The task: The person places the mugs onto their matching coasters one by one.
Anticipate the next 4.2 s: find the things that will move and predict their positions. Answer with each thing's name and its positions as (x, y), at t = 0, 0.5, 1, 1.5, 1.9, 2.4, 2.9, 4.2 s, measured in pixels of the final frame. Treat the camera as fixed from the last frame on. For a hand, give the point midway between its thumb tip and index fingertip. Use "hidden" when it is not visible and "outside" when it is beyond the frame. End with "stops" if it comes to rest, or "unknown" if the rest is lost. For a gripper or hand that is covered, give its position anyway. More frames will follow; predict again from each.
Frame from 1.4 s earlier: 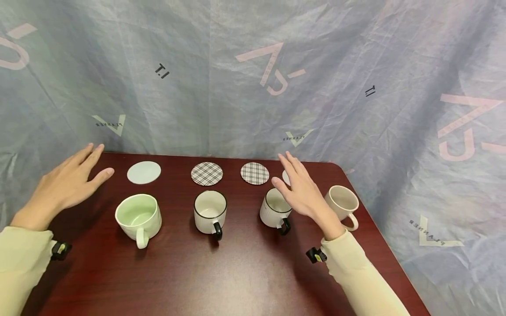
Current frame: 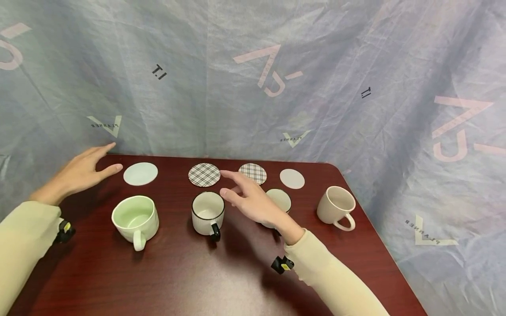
left hand: (118, 154) (121, 161) (125, 166) (129, 170) (129, 172) stops
right hand: (220, 182) (202, 191) (180, 209) (166, 220) (162, 222) (156, 226) (152, 232) (139, 239)

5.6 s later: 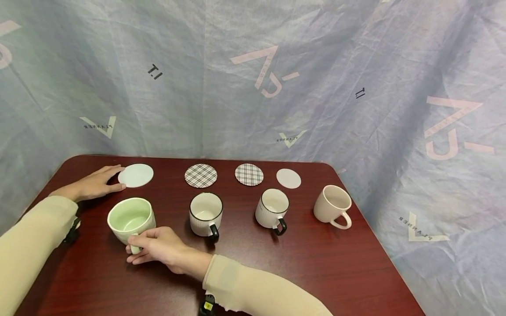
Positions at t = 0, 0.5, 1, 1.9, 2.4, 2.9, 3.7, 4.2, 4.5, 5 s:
light green mug: (131, 221) (131, 221) (131, 219) (130, 192) (129, 181) (128, 174) (130, 166) (133, 164) stops
right hand: (125, 245) (126, 246) (128, 244) (128, 214) (125, 201) (123, 191) (124, 182) (127, 179) stops

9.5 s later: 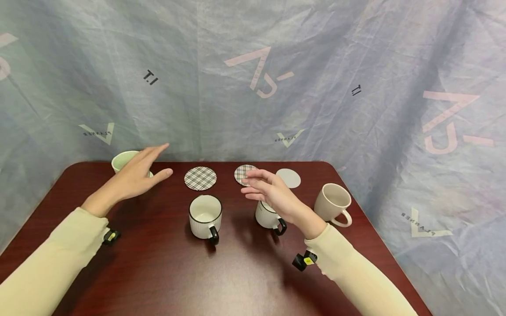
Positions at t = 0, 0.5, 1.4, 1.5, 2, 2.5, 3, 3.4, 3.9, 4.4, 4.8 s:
left hand: (170, 158) (184, 163) (191, 170) (191, 171) (192, 174) (192, 175) stops
right hand: (249, 178) (252, 186) (244, 200) (243, 201) (241, 208) (241, 210) (241, 212) (240, 214) (237, 219) (228, 225) (219, 230)

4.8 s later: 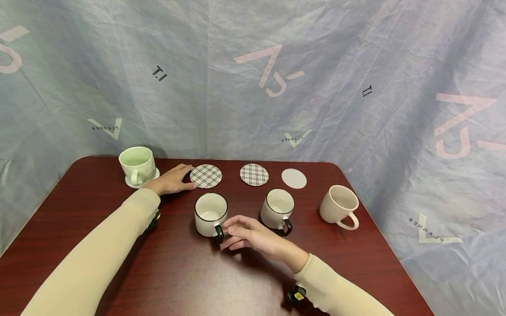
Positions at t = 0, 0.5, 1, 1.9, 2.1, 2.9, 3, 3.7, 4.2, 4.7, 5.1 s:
white mug with black rim and handle: (211, 215) (211, 215) (211, 215) (211, 215) (211, 215) (212, 208) (214, 206) (216, 186) (214, 177) (214, 166) (210, 162)
right hand: (225, 229) (219, 233) (215, 235) (212, 236) (213, 236) (219, 228) (220, 226) (220, 203) (217, 192) (215, 180) (212, 175)

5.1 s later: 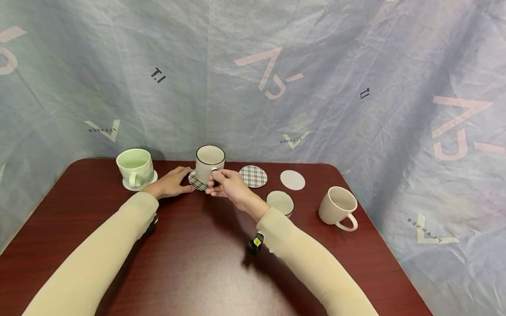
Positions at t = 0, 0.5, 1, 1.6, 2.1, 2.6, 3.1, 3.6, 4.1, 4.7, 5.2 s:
right hand: (211, 177) (207, 174) (207, 173) (204, 174) (202, 176) (200, 177) (200, 178) (204, 177) (219, 171) (262, 168) (293, 176)

